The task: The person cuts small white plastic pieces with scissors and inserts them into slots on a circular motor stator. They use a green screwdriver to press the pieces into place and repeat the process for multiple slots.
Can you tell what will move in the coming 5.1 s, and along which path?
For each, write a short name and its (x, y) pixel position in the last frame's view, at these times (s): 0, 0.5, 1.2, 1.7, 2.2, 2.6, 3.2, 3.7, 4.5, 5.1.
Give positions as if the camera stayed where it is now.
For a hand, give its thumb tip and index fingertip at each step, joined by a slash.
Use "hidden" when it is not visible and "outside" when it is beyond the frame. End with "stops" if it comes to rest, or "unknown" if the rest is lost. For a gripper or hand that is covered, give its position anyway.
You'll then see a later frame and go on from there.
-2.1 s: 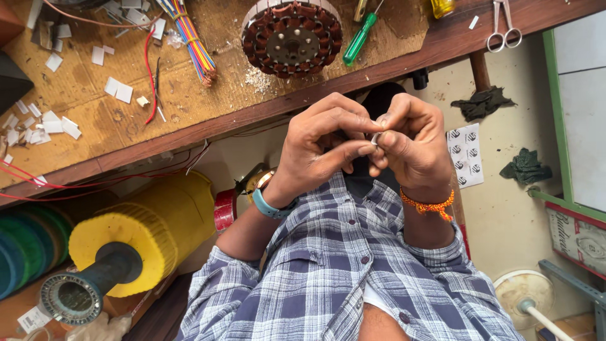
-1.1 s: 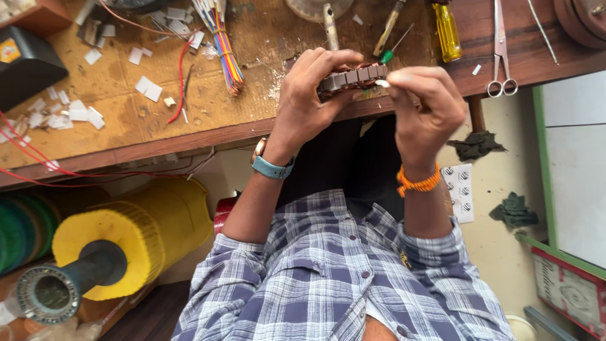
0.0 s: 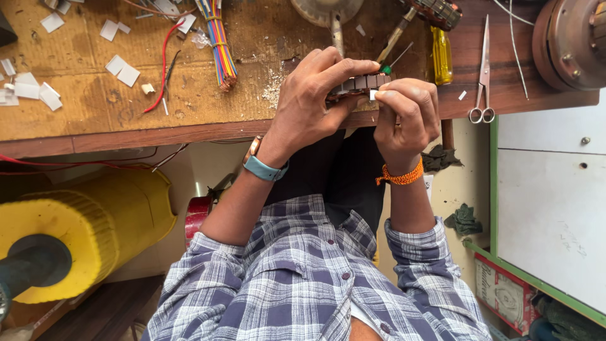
circular motor stator with copper windings: (360, 86) (359, 89) (358, 91) (358, 89) (354, 87) (356, 86) (358, 78) (360, 75) (358, 64) (360, 68)
small white plastic piece: (373, 95) (391, 95) (375, 97) (367, 95) (365, 96) (366, 92) (369, 84) (372, 80) (368, 70) (369, 74)
left hand: (358, 99)/(374, 65) (361, 102)/(375, 68) (358, 101)/(374, 69) (361, 103)/(373, 67) (357, 98)/(362, 68) (360, 96)/(364, 68) (368, 90)/(363, 63) (368, 86)/(362, 61) (363, 75)/(362, 48) (366, 77)/(364, 51)
right hand: (377, 85)/(381, 90) (394, 92)/(405, 91) (379, 93)/(386, 91) (374, 95)/(377, 94) (375, 97)/(378, 94) (374, 93)/(376, 90) (375, 87)/(375, 82) (375, 85)/(375, 79) (375, 71)/(384, 61) (378, 79)/(378, 68)

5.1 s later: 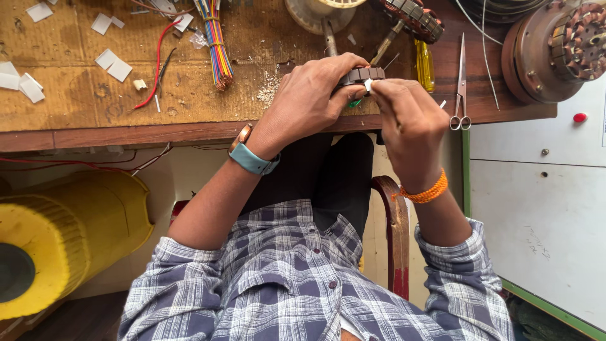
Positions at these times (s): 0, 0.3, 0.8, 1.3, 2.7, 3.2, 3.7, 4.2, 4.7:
circular motor stator with copper windings: (358, 79) (356, 78) (349, 79) (342, 106) (351, 104) (350, 118) (355, 117) (350, 96) (355, 90)
small white plastic piece: (368, 85) (366, 85) (357, 84) (349, 117) (366, 111) (365, 118) (369, 114) (360, 90) (364, 82)
left hand: (364, 87)/(363, 63) (361, 89)/(361, 63) (353, 91)/(355, 62) (352, 128)/(345, 81) (360, 119)/(353, 80) (359, 132)/(352, 105) (369, 130)/(357, 103) (359, 112)/(356, 77) (358, 106)/(358, 71)
right hand: (376, 90)/(377, 80) (373, 86)/(377, 78) (361, 85)/(364, 78) (347, 121)/(360, 86) (366, 110)/(375, 84) (362, 128)/(368, 97) (371, 122)/(374, 103) (360, 112)/(363, 105) (364, 106)/(368, 97)

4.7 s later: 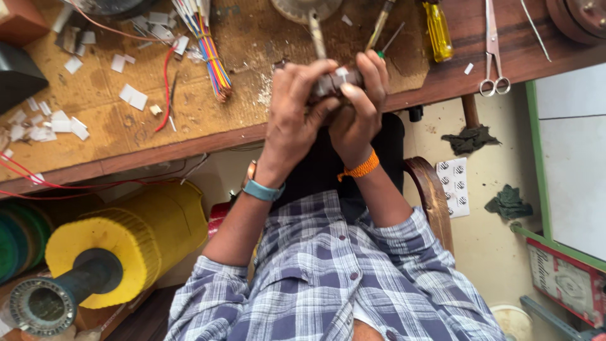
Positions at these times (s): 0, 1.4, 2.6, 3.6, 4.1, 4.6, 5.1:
circular motor stator with copper windings: (333, 83) (331, 92) (324, 93) (314, 74) (314, 76) (319, 64) (324, 69)
green screwdriver: (382, 54) (460, 105) (383, 107) (429, 39) (364, 72) (349, 75) (349, 75)
left hand: (340, 99)/(330, 64) (340, 105)/(325, 75) (341, 103)/(333, 68) (315, 90)/(295, 55) (318, 85)/(287, 28) (325, 87)/(321, 30) (334, 81)/(337, 44)
right hand: (351, 96)/(348, 87) (428, 113)/(468, 79) (367, 108)/(388, 74) (415, 41)/(425, 27) (386, 55)/(395, 36) (331, 82)/(337, 56) (347, 73)/(343, 71)

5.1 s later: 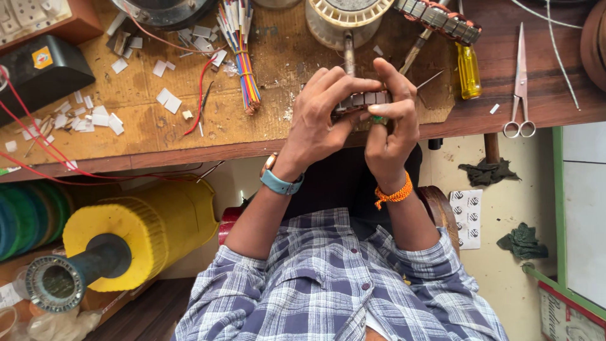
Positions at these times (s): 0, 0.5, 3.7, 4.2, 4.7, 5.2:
steel scissors: (520, 88) (520, 88) hidden (413, 212) (388, 216) (395, 204)
small white plastic piece: (164, 97) (164, 97) (219, 169) (373, 183) (392, 181) (394, 181)
left hand: (366, 114)/(375, 83) (357, 105)/(362, 77) (220, 173)/(213, 157) (369, 184)/(372, 179) (391, 175)/(390, 176) (391, 175)/(390, 177)

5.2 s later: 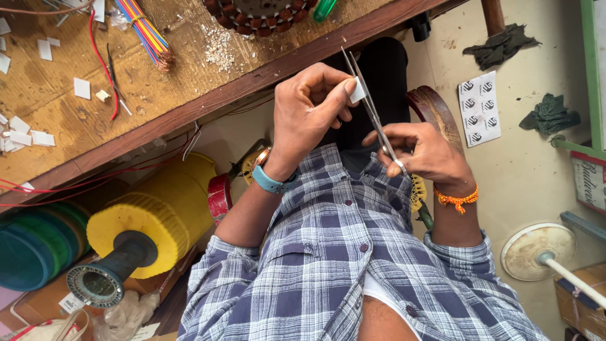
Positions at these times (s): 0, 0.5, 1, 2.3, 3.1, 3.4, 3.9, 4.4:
steel scissors: (373, 116) (429, 122) (441, 80) (435, 77) (358, 124) (360, 125) (359, 121) (391, 105)
small white plastic piece: (356, 90) (327, 79) (364, 122) (356, 93) (341, 90) (342, 88) (338, 84) (322, 66)
left hand: (350, 82)/(351, 85) (324, 73)/(332, 69) (361, 125)/(382, 86) (351, 94)/(354, 76) (334, 83)/(336, 79) (336, 81)/(337, 78) (331, 77)/(332, 76) (311, 62)/(317, 59)
right hand: (381, 176)/(369, 146) (411, 170)/(402, 152) (375, 123)/(384, 102) (368, 130)/(372, 102) (365, 188)/(348, 150) (366, 190)/(351, 149) (368, 183)/(357, 148) (382, 173)/(372, 148)

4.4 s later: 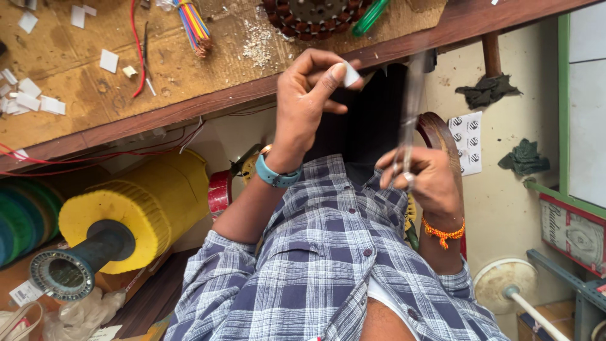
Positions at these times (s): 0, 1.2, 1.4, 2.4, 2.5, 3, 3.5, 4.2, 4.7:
steel scissors: (410, 118) (386, 131) (383, 128) (469, 102) (535, 53) outside outside stops
small white plastic piece: (349, 75) (375, 90) (371, 88) (349, 82) (343, 82) (355, 109) (372, 114) (381, 108) (377, 104)
left hand: (342, 69)/(345, 68) (367, 86)/(373, 81) (364, 84)/(368, 80) (343, 84)/(349, 69) (339, 89)/(342, 68) (347, 111)/(349, 105) (364, 115)/(367, 110) (373, 111)/(378, 107) (371, 105)/(370, 102)
right hand: (391, 183)/(381, 159) (377, 192)/(367, 157) (376, 183)/(371, 159) (460, 141)/(449, 122) (503, 112)/(502, 92) (505, 20)/outside (378, 112)/(381, 101) (379, 105)/(393, 103) (381, 103)/(385, 95)

